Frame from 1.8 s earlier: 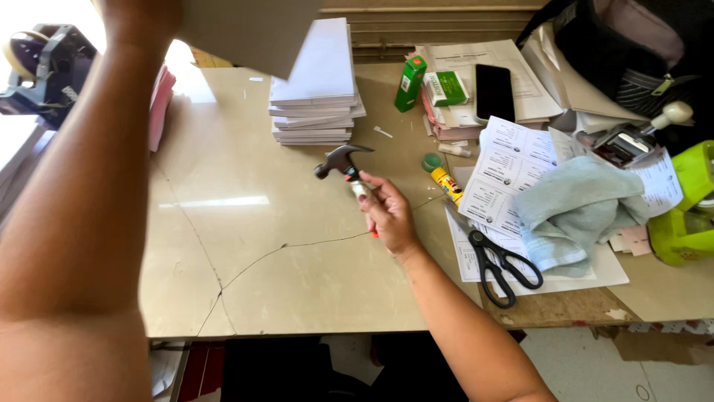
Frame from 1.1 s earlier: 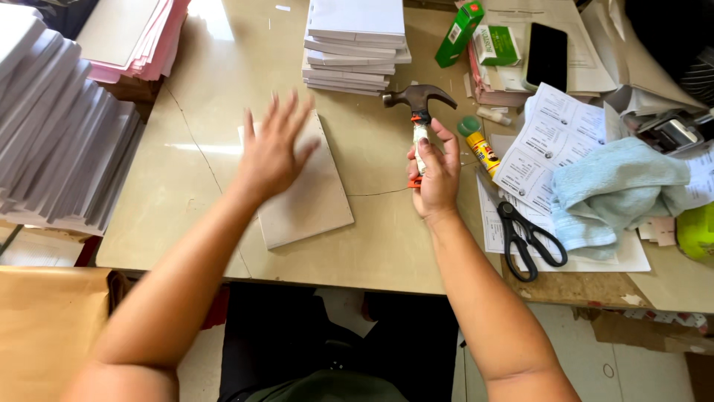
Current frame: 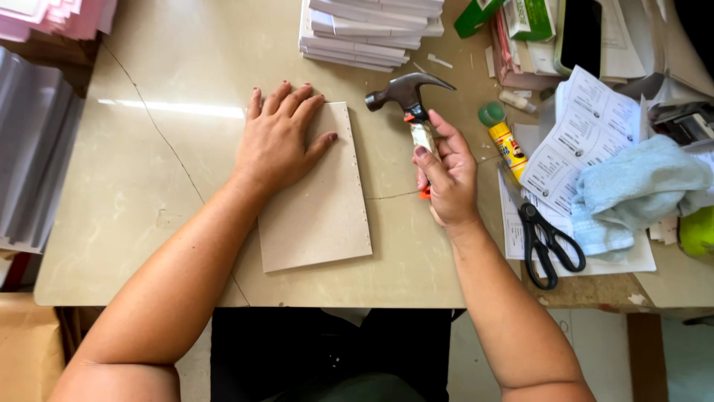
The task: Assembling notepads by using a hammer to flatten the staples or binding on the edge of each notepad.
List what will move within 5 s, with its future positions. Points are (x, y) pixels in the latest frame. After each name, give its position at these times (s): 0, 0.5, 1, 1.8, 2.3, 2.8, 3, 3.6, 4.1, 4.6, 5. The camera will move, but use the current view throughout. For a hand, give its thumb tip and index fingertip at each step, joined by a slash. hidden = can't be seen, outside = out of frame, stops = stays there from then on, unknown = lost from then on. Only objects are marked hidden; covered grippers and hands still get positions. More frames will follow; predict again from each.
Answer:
claw hammer with white-wrapped handle: (418, 125) (387, 105) (391, 100) (394, 116) (392, 125) (390, 145) (414, 142) (406, 140) (397, 170) (414, 178) (396, 208)
left hand: (332, 138)/(323, 100) (359, 162)/(322, 91) (360, 159)/(319, 88) (359, 161)/(319, 89) (327, 129)/(330, 96) stops
right hand: (418, 147)/(431, 113) (395, 126)/(395, 88) (392, 130)/(394, 90) (396, 139)/(397, 102) (395, 149)/(394, 115) (394, 168)/(394, 134) (412, 179)/(420, 141) (407, 168)/(411, 135) (405, 194)/(405, 160) (413, 211)/(422, 177) (401, 234)/(407, 207)

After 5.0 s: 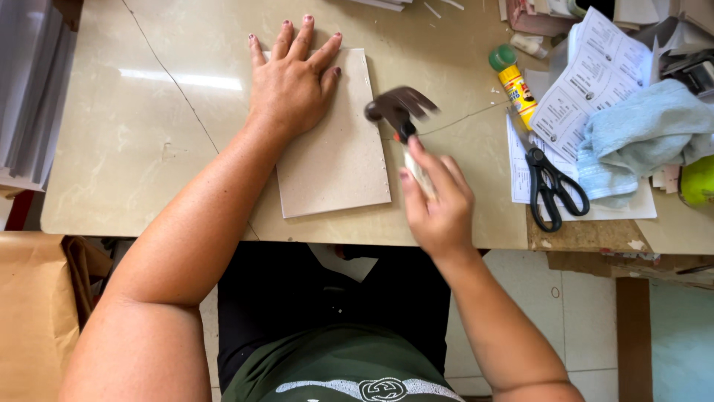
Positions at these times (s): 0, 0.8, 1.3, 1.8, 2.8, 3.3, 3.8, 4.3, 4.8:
claw hammer with white-wrapped handle: (408, 142) (430, 118) (411, 136) (429, 149) (444, 152) (432, 182) (445, 184) (429, 193) (440, 199)
right hand: (412, 170)/(419, 140) (429, 152)/(441, 113) (418, 164)/(421, 130) (426, 183)/(441, 152) (439, 190)/(450, 155) (434, 211)/(440, 179) (439, 222)/(451, 197) (437, 223)/(448, 190) (442, 229)/(449, 199)

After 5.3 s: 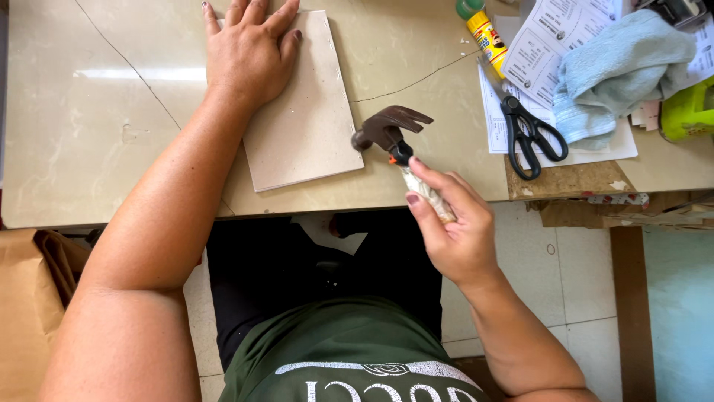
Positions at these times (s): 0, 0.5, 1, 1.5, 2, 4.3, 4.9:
claw hammer with white-wrapped handle: (406, 164) (415, 176) (413, 175) (439, 116) (442, 90) (440, 91) (436, 87)
notepad with grey cardboard back: (293, 99) (293, 99) (293, 99) (290, 150) outside hidden hidden
left hand: (297, 31)/(298, 1) (297, 30)/(295, 3) (298, 26)/outside (334, 253)/(318, 139) outside unknown
right hand: (410, 198)/(415, 165) (415, 218)/(423, 190) (420, 205)/(421, 178) (446, 144)/(453, 108) (449, 110)/(456, 86) (441, 115)/(449, 83) (439, 111)/(442, 87)

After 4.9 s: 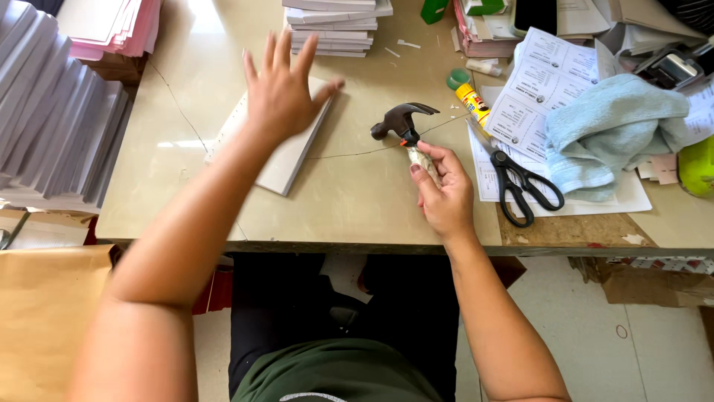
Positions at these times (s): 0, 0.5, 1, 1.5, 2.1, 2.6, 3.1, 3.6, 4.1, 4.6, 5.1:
claw hammer with white-wrapped handle: (413, 148) (419, 144) (380, 143) (362, 150) (344, 134) (345, 146) (339, 148) (335, 141) (325, 144) (316, 149) (304, 147)
notepad with grey cardboard back: (271, 134) (268, 156) (280, 190) stops
left hand: (341, 80)/(316, 36) (289, 197)/(317, 161) (328, 249)/(338, 201) (326, 247)/(336, 202) (326, 248)/(335, 202) (326, 247)/(335, 202) (326, 247)/(335, 201) (325, 247)/(335, 202) (324, 247)/(334, 201) (323, 254)/(324, 195) (322, 256)/(312, 201)
right hand: (416, 167)/(419, 149) (419, 165)/(430, 136) (386, 159)/(391, 130) (370, 165)/(375, 135) (346, 157)/(339, 128) (351, 165)/(346, 137) (346, 165)/(346, 140) (339, 163)/(336, 132) (330, 163)/(320, 135) (323, 169)/(315, 143) (310, 167)/(306, 141)

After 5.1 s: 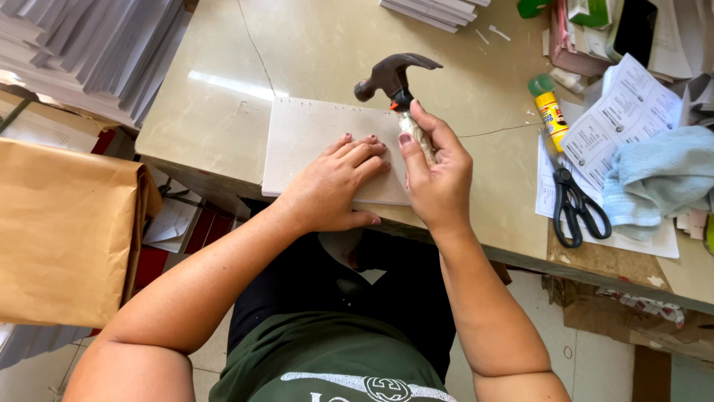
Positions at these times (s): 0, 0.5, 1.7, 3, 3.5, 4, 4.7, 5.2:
claw hammer with white-wrapped handle: (405, 112) (383, 108) (388, 112) (372, 101) (383, 106) (398, 108) (379, 98) (401, 99)
notepad with grey cardboard back: (344, 152) (344, 152) (344, 152) (344, 152) (360, 150) (390, 150) stops
left hand: (376, 228)/(380, 170) (375, 226)/(381, 168) (333, 221)/(353, 146) (335, 220)/(349, 147) (344, 220)/(352, 149) (367, 232)/(382, 151) stops
right hand: (404, 135)/(409, 106) (384, 134)/(377, 104) (389, 134)/(390, 108) (373, 132)/(370, 103) (389, 127)/(388, 98) (399, 128)/(404, 102) (384, 125)/(380, 104) (397, 126)/(401, 94)

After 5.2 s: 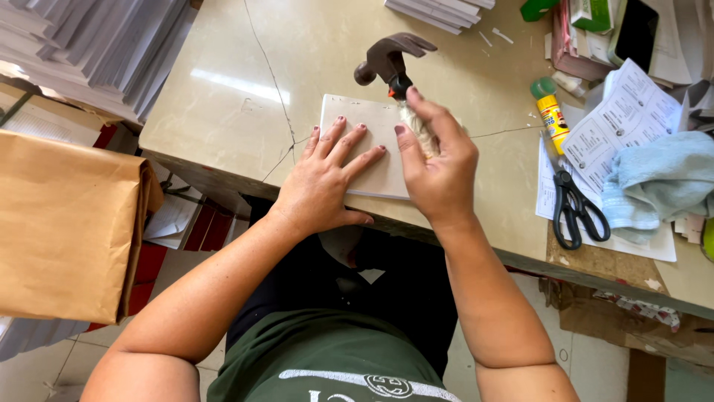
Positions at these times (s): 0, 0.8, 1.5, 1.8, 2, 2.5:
claw hammer with white-wrapped handle: (403, 98) (376, 94) (367, 84) (382, 84) (376, 99) (428, 72)
notepad with grey cardboard back: (392, 150) (392, 150) (392, 150) (392, 150) (392, 150) (382, 170)
left hand: (367, 228)/(382, 148) (366, 225)/(373, 149) (369, 222)/(373, 150) (368, 223)/(375, 152) (368, 223)/(375, 151) (345, 220)/(359, 168)
right hand: (398, 125)/(403, 94) (375, 115)/(377, 90) (369, 114)/(366, 87) (383, 111)/(383, 85) (376, 118)/(377, 94) (433, 90)/(442, 60)

